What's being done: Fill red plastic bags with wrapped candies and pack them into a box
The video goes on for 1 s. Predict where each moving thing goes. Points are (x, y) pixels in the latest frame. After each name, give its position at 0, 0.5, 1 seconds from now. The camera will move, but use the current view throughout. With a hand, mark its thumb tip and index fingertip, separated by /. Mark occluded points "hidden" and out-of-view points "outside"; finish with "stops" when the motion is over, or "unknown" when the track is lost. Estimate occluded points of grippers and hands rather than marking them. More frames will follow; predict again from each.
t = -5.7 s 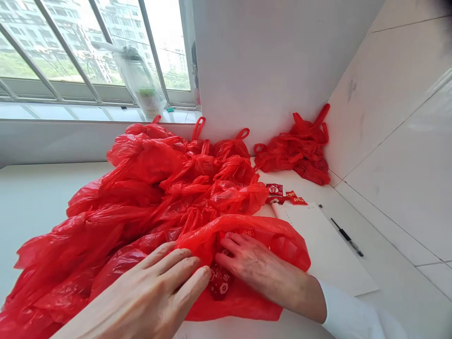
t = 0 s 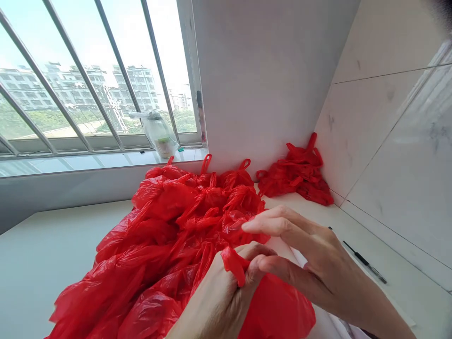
red plastic bag of candies: (268, 297) (256, 294) (257, 303)
left hand: (268, 258)/(283, 256) (247, 235)/(258, 242) (262, 291)/(262, 293)
right hand: (261, 265)/(243, 237) (264, 229)/(261, 236) (279, 297)/(278, 306)

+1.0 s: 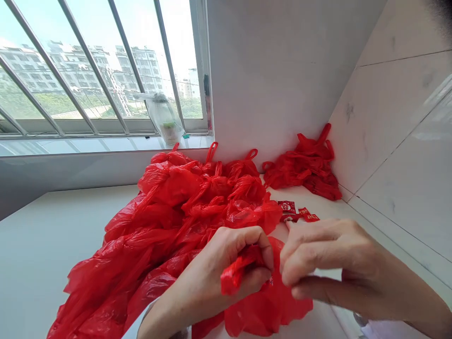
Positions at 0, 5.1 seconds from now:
red plastic bag of candies: (265, 292) (163, 227)
right hand: (291, 289)/(289, 297) (307, 151)/(311, 148)

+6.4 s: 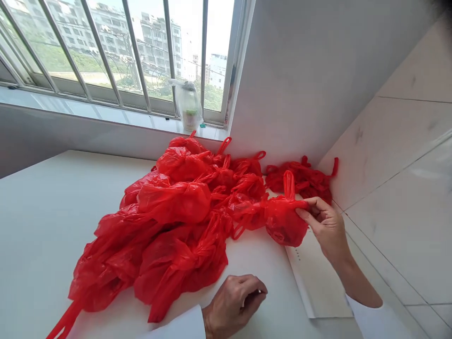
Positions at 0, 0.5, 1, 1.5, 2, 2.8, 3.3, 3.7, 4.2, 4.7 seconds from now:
red plastic bag of candies: (286, 219) (262, 250) (252, 274) (254, 267) (249, 271) (246, 264) (244, 270) (248, 256) (248, 259) (249, 264)
left hand: (259, 296)/(266, 300) (235, 271)/(244, 274) (235, 254)/(243, 253) (237, 246)/(238, 254) (243, 261)/(253, 253) (234, 234)/(225, 238) (241, 248)/(240, 257) (235, 217)/(230, 217) (226, 214)/(219, 217) (217, 235)/(223, 223)
right hand: (294, 214)/(294, 212) (274, 246)/(272, 238) (272, 256)/(267, 259) (273, 254)/(270, 257) (255, 257)/(253, 246) (272, 243)/(275, 249) (255, 250)/(253, 252) (279, 240)/(276, 245) (283, 248)/(283, 249) (299, 270)/(297, 264)

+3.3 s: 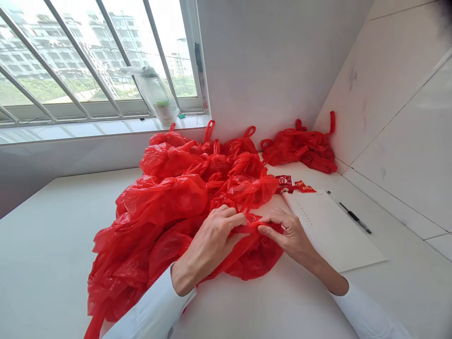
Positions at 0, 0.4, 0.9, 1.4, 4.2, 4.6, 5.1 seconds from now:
red plastic bag of candies: (251, 249) (251, 235) (250, 238) (248, 243) (257, 258) (257, 253) (255, 248)
left hand: (244, 229)/(244, 237) (226, 199)/(222, 200) (213, 199)/(207, 204) (207, 223)/(211, 209) (229, 263)/(237, 231) (226, 257)/(246, 214) (213, 246)/(242, 228)
right hand: (258, 227)/(258, 229) (281, 211)/(280, 217) (287, 218)/(287, 218) (302, 236)/(297, 231) (283, 253)/(308, 259) (287, 252)/(274, 225) (268, 227)/(262, 213)

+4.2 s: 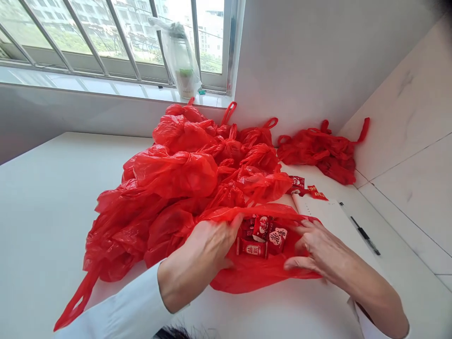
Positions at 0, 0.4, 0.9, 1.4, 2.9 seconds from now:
red plastic bag of candies: (258, 252) (257, 247) (258, 241) (257, 244) (254, 244)
left hand: (228, 251)/(243, 220) (227, 244)/(256, 205) (215, 231)/(249, 219) (223, 234)/(241, 221) (240, 201)/(236, 211)
right hand: (285, 252)/(312, 264) (286, 252)/(278, 223) (272, 224)/(269, 208) (269, 230)/(265, 217) (265, 227)/(259, 214)

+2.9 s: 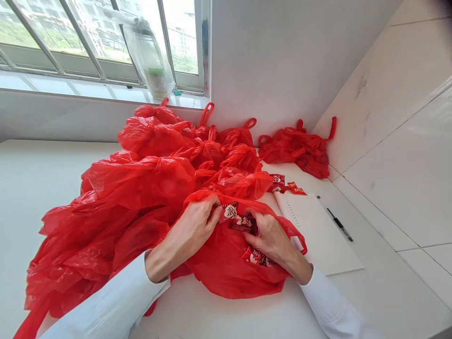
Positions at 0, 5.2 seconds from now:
red plastic bag of candies: (237, 250) (245, 255)
left hand: (219, 206)/(215, 217) (225, 261)/(252, 244)
right hand: (248, 230)/(242, 217) (264, 223)/(262, 233)

